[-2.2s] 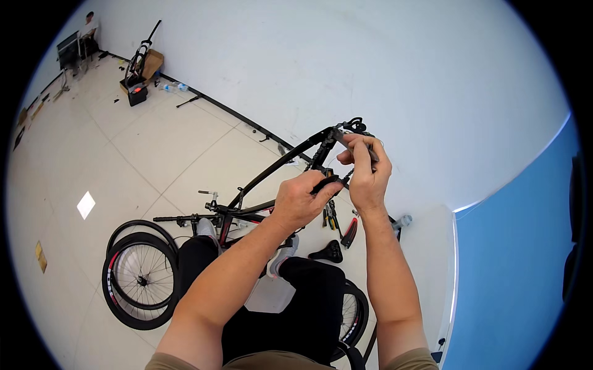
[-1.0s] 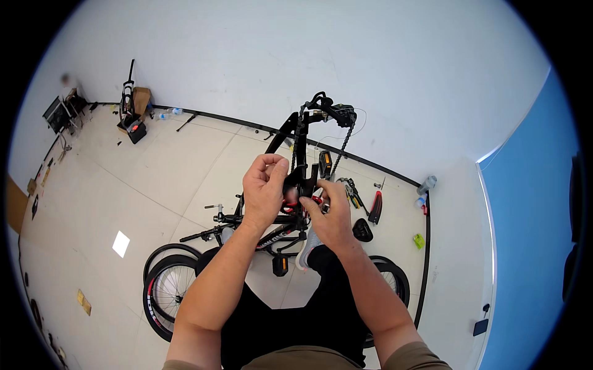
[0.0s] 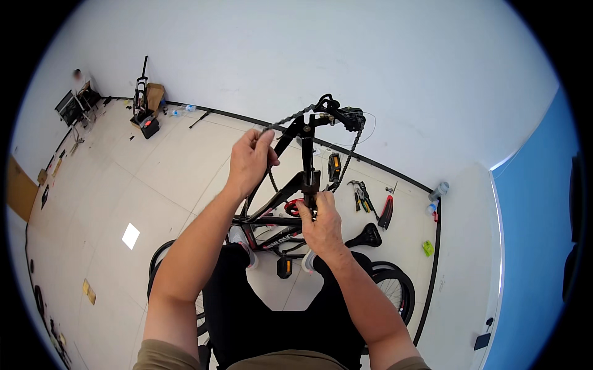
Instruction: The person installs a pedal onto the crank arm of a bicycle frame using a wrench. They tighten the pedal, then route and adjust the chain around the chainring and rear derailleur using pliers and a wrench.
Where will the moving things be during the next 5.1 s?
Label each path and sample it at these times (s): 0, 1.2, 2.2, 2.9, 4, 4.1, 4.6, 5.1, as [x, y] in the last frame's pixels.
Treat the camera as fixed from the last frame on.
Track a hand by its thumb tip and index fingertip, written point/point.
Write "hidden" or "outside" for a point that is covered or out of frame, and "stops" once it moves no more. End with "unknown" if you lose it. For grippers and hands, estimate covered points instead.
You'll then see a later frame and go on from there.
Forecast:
adjustable steel wrench: [311, 191] [314, 195] [317, 184] [306, 151] [312, 165] [313, 166] [315, 168] [316, 163]
black and red bicycle frame: [293, 194] [297, 192] [269, 191] [255, 190] [258, 201] [256, 202] [257, 199] [258, 197]
bicycle chain: [289, 118] [293, 125] [295, 131] stops
left hand: [272, 132]/[270, 147] [279, 160]/[277, 153] [303, 168]/[301, 184] [304, 174]/[307, 183] [300, 177]/[304, 183] [305, 182]/[307, 183] [329, 220]/[310, 177] [328, 209]/[312, 180]
right hand: [300, 204]/[307, 198] [301, 206]/[308, 200] [316, 212]/[313, 208] [309, 177]/[301, 173] [305, 177]/[306, 158] [305, 180]/[314, 154] [301, 183]/[318, 152] [305, 193]/[321, 150]

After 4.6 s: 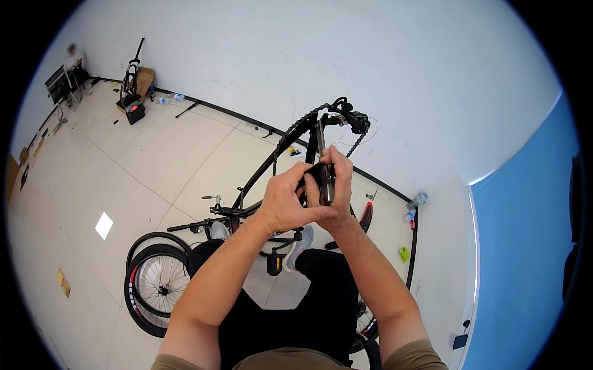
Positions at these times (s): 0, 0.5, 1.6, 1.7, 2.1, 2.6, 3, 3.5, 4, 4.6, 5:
adjustable steel wrench: [324, 164] [326, 159] [333, 158] [333, 158] [332, 158] [334, 147] [357, 154] [365, 205] [326, 235] [316, 233] [318, 231]
black and red bicycle frame: [263, 190] [263, 188] [263, 186] [263, 186] [265, 189] [288, 208] [295, 205] [309, 205] [319, 205] stops
left hand: [334, 214]/[316, 172] [333, 204]/[317, 176] [334, 207]/[315, 176] [334, 206]/[315, 176] [323, 190]/[312, 181] [329, 183]/[310, 174] [330, 184]/[310, 176] [326, 178]/[306, 171] [314, 174]/[297, 171] [299, 174]/[285, 162] [303, 176]/[287, 164]
right hand: [307, 177]/[332, 149] [311, 187]/[333, 147] [328, 131]/[318, 147] [328, 131]/[318, 147] [325, 132]/[318, 149] [326, 115]/[317, 128] [340, 125]/[334, 140] [363, 183]/[360, 199] [332, 227]/[324, 233] [324, 226]/[316, 228] [324, 224]/[317, 226]

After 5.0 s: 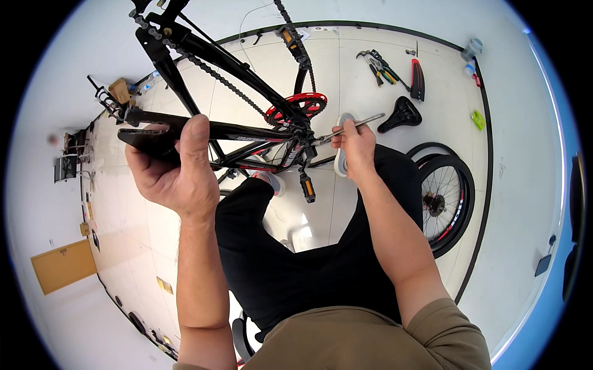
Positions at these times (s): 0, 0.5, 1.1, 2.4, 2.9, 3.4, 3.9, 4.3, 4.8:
adjustable steel wrench: [344, 131] [342, 137] [334, 130] [352, 134] [357, 135] [340, 132] [299, 120] [266, 124] [267, 144]
black and red bicycle frame: [257, 134] [250, 135] [244, 138] [244, 139] [242, 138] [239, 139] [220, 120] [223, 111] [237, 114]
left hand: [200, 120]/[163, 128] [201, 114]/[162, 126] [203, 110]/[165, 120] [206, 110]/[169, 119] [210, 108]/[172, 119] [218, 109]/[188, 107] [229, 155]/[231, 136] [255, 151]/[237, 132] [238, 139]/[228, 132]
right hand: [347, 118]/[340, 124] [349, 125]/[342, 131] [324, 128]/[326, 127] [349, 126]/[347, 129] [359, 120]/[353, 125] [352, 103]/[319, 108] [327, 75]/[314, 85] [298, 77]/[291, 93] [284, 151]/[289, 132]

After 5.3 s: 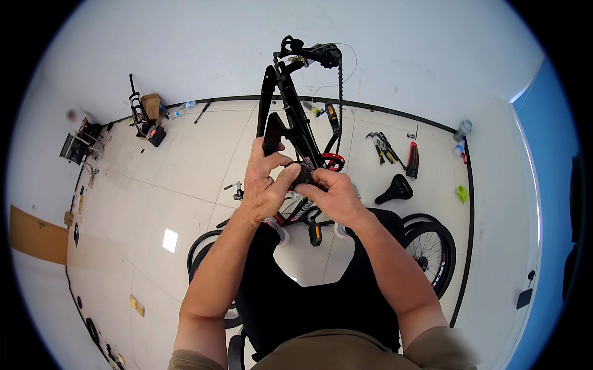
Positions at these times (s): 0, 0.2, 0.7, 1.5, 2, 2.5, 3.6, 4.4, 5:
adjustable steel wrench: [311, 179] [313, 183] [334, 186] [349, 187] stops
black and red bicycle frame: [303, 153] [304, 155] [304, 168] [272, 175] [267, 177] [285, 191] [289, 187] [299, 180] [299, 180]
left hand: [297, 169]/[290, 164] [293, 166]/[283, 152] [293, 102]/[294, 114] [310, 102]/[303, 121] [310, 102]/[302, 120] [306, 102]/[296, 123] [302, 100]/[298, 126] [299, 101]/[301, 119] [299, 101]/[301, 121]
right hand: [299, 190]/[305, 190] [304, 192]/[306, 196] [330, 191]/[334, 200] [349, 191]/[356, 189] [347, 193]/[349, 189] [342, 195]/[350, 191] stops

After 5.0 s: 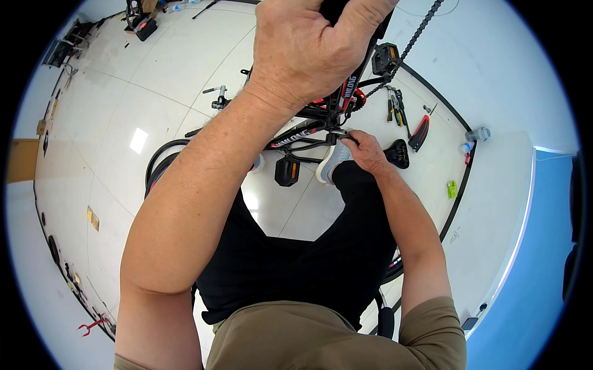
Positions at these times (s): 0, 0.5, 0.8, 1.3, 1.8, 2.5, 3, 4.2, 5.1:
adjustable steel wrench: [351, 138] [350, 138] [349, 138] [343, 137] [332, 142] [305, 143] [296, 139] stops
black and red bicycle frame: [324, 111] [323, 111] [324, 110] [327, 109] [340, 101] [357, 88] [359, 86] [306, 84] [307, 82]
black pedal with orange reflectors: [287, 171] [287, 171] [287, 171] [287, 171] [287, 171] [287, 171] [287, 171] [287, 171] [295, 159]
left hand: outside/[367, 25] outside/[365, 25] outside/[366, 24] outside/[367, 25] outside/[353, 16] outside/[318, 7] outside/[312, 7] [263, 86]/[250, 68] [296, 159]/[306, 146]
right hand: [344, 140]/[348, 138] [342, 140]/[347, 140] [341, 142]/[348, 143] [343, 143]/[346, 141] [324, 143]/[325, 142] [301, 135]/[301, 134] [295, 137]/[294, 134] stops

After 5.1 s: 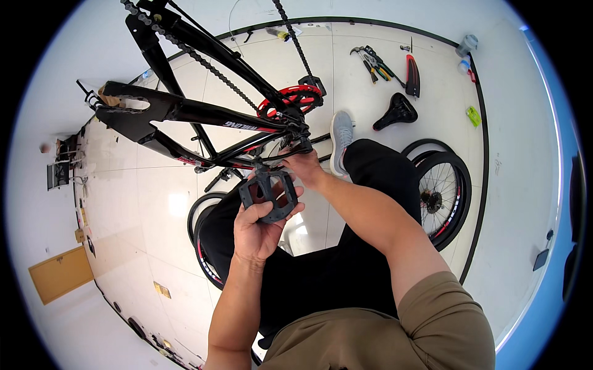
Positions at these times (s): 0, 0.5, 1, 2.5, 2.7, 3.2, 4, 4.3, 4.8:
adjustable steel wrench: [284, 154] [288, 159] [328, 154] [327, 124] [321, 122] [335, 119] [334, 121] stops
black and red bicycle frame: [239, 122] [239, 122] [248, 115] [266, 107] [246, 116] [249, 114] [256, 111] stops
left hand: [265, 198]/[278, 173] [245, 178]/[282, 164] [237, 183]/[265, 161] unknown
right hand: [280, 156]/[280, 155] [287, 155]/[288, 155] [321, 139]/[320, 142] [343, 122]/[344, 119] [339, 117]/[341, 114] [341, 119]/[351, 113] [346, 121]/[349, 116] stops

